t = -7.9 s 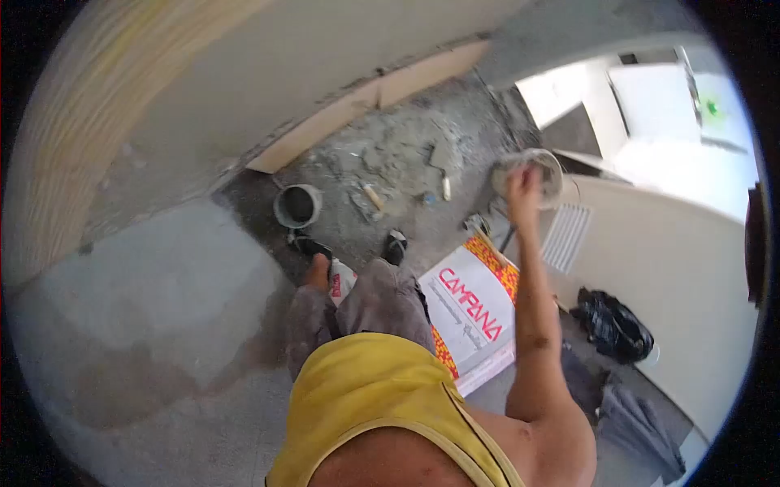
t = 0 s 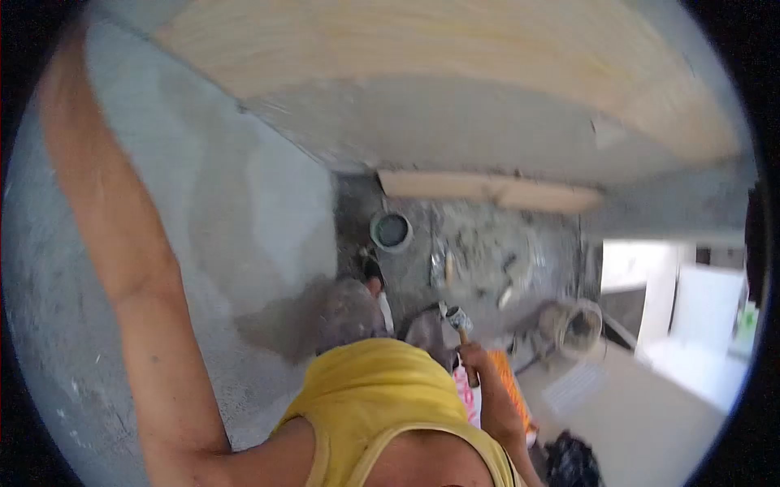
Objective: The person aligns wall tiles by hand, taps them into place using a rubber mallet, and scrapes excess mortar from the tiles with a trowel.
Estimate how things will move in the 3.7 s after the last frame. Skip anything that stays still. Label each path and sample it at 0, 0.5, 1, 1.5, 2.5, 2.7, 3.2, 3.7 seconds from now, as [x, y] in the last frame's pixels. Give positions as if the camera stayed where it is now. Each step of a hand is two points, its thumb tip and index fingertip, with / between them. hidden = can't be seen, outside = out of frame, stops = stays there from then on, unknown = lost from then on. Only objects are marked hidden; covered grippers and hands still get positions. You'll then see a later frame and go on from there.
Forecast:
rubber mallet with wooden handle: [463, 337] [469, 383] [462, 391] [499, 394] [500, 397] [495, 371] [458, 336] [460, 329]
right hand: [458, 360]/[464, 361] [465, 391]/[466, 394] [454, 405]/[451, 409] [480, 422]/[480, 419] [489, 420]/[491, 418] [485, 387]/[488, 389] [449, 348]/[450, 353] [450, 346]/[452, 351]

